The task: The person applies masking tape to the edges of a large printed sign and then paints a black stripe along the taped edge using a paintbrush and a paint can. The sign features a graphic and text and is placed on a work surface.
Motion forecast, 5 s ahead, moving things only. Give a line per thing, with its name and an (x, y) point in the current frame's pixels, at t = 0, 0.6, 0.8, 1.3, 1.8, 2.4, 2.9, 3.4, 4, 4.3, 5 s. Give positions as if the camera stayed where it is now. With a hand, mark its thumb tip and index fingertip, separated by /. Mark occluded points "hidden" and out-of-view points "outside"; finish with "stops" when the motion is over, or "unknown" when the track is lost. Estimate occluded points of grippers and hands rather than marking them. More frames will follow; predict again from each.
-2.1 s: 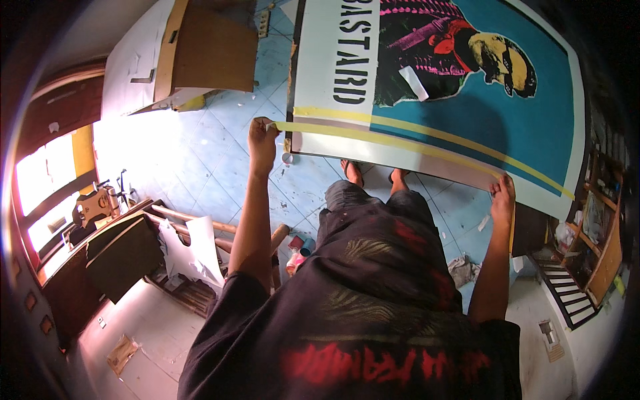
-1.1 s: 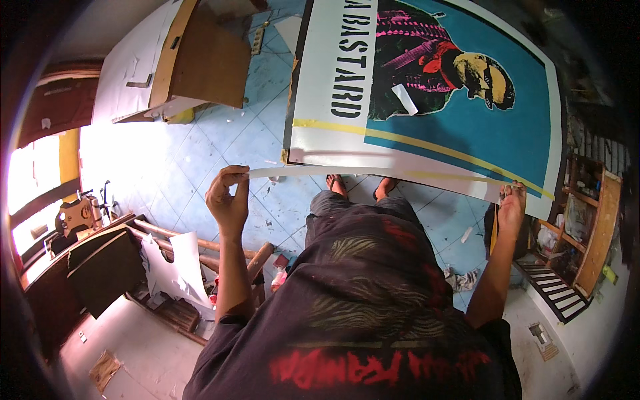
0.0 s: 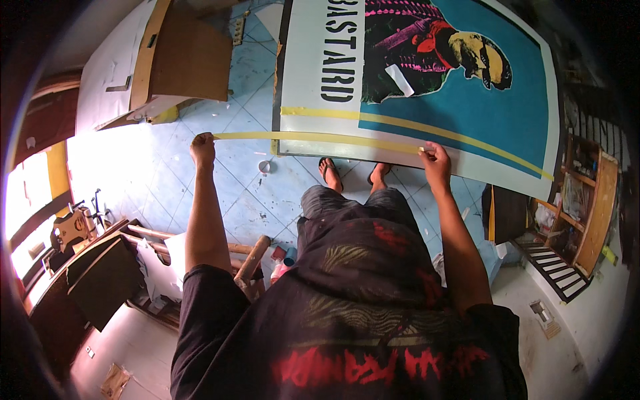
short yellow masking tape strip: (318, 137) (310, 130) (309, 131) (340, 131) (338, 132) stops
left hand: (212, 135)/(213, 135) (206, 129)/(206, 130) (205, 131)/(202, 129) (292, 154)/(286, 129) (299, 158)/(292, 132) (269, 129)/(262, 120) (265, 129)/(263, 132) (266, 133)/(267, 131) stops
right hand: (421, 152)/(426, 144) (409, 144)/(413, 141) (407, 143)/(411, 139) (406, 142)/(411, 138) (404, 142)/(409, 139) stops

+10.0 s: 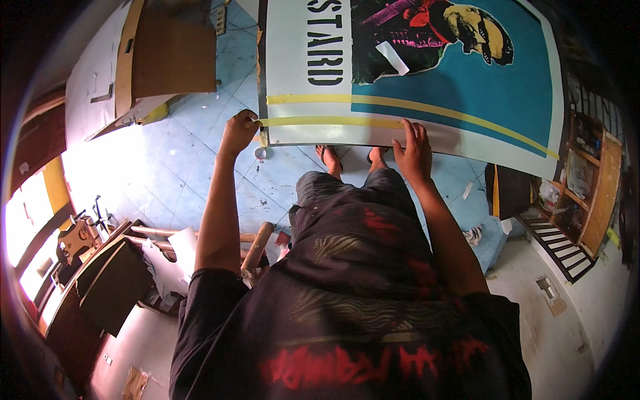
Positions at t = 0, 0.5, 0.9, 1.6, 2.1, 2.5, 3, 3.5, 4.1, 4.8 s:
long yellow masking tape strip with teal paint stains: (264, 139) (264, 139) (264, 139) (264, 139) (264, 139) (279, 148) (272, 169) (373, 222) (514, 234) (530, 197)
left hand: (257, 121)/(255, 119) (281, 134)/(273, 108) (335, 152)/(322, 120) (320, 143)/(302, 116) (264, 151)/(249, 139) (272, 137)/(274, 133) (255, 150)/(256, 157) (361, 212)/(369, 201) (368, 202)/(368, 199) (381, 160)/(379, 157)
right hand: (398, 140)/(406, 119) (398, 142)/(409, 119) (394, 149)/(403, 122) (381, 144)/(396, 117) (416, 165)/(434, 148) (419, 188)/(432, 174) (403, 188)/(412, 177) (382, 202)/(382, 198) (588, 247)/(588, 241) (590, 220)/(590, 217)

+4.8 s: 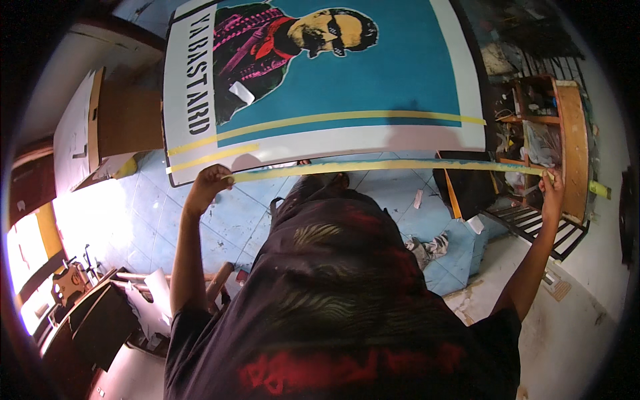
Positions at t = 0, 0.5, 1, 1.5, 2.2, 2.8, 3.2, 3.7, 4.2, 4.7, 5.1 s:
long yellow masking tape strip with teal paint stains: (395, 165) (375, 145) (371, 139) (370, 138) (366, 137) (375, 135) stops
left hand: (231, 180)/(232, 178) (241, 155)/(243, 156) (241, 155)/(241, 159) (239, 154)/(240, 154) (240, 153)/(239, 154) (235, 153)/(235, 156) (237, 153)/(238, 155) (239, 153)/(238, 154) (243, 152)/(242, 153) (243, 154)/(242, 154) (238, 155)/(236, 156)
right hand: (545, 172)/(544, 169) (506, 154)/(503, 152) (489, 142)/(488, 142) (489, 140)/(487, 140) (486, 140)/(485, 139) stops

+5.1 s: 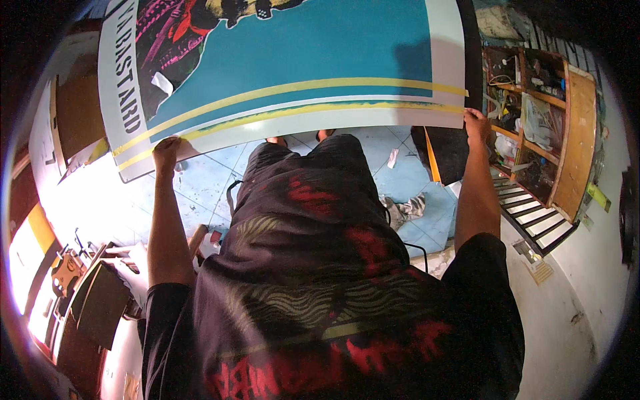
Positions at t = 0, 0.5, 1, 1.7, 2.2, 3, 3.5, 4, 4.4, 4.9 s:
long yellow masking tape strip with teal paint stains: (320, 106) (320, 107) (321, 107) (315, 108) (313, 108) (316, 109) (258, 190) (143, 350) (200, 335) (216, 330)
left hand: (178, 139)/(178, 139) (178, 139)/(179, 139) (179, 139)/(179, 140) (184, 138)/(184, 138) (182, 140)/(182, 140) (171, 143)/(172, 142) (86, 246)/(83, 241) (128, 383)/(114, 378) (195, 342)/(176, 340) (207, 295)/(211, 289)
right hand: (465, 110)/(466, 109) (465, 112)/(466, 112) (464, 111)/(466, 110) (468, 111)/(470, 110) (466, 109)/(467, 109) (482, 116)/(481, 113) (470, 156)/(465, 149) (363, 142)/(365, 127) (213, 325)/(203, 325) outside

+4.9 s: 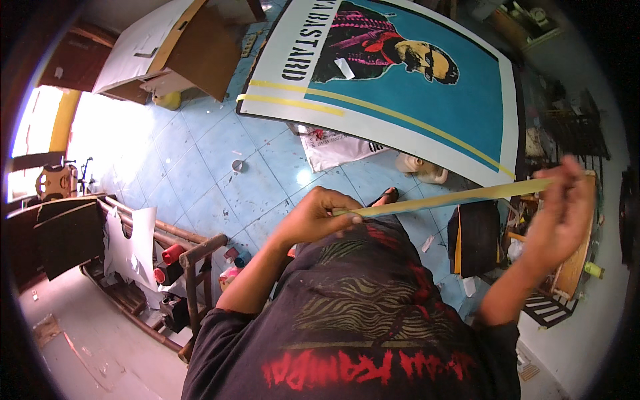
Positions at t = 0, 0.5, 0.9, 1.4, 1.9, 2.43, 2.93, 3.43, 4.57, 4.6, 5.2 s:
long yellow masking tape strip with teal paint stains: (450, 199) (470, 201) (463, 191) (457, 173) (448, 160) (432, 152) (426, 155) (430, 158) stops
left hand: (358, 219)/(362, 217) (296, 192)/(299, 194) (309, 165)/(312, 164) (338, 143)/(338, 143) (327, 126)/(328, 125) (320, 116)/(319, 118) (318, 120)/(316, 121) (314, 122)/(309, 125) (317, 123)/(312, 125) (318, 123)/(313, 125) (311, 119)/(307, 121)

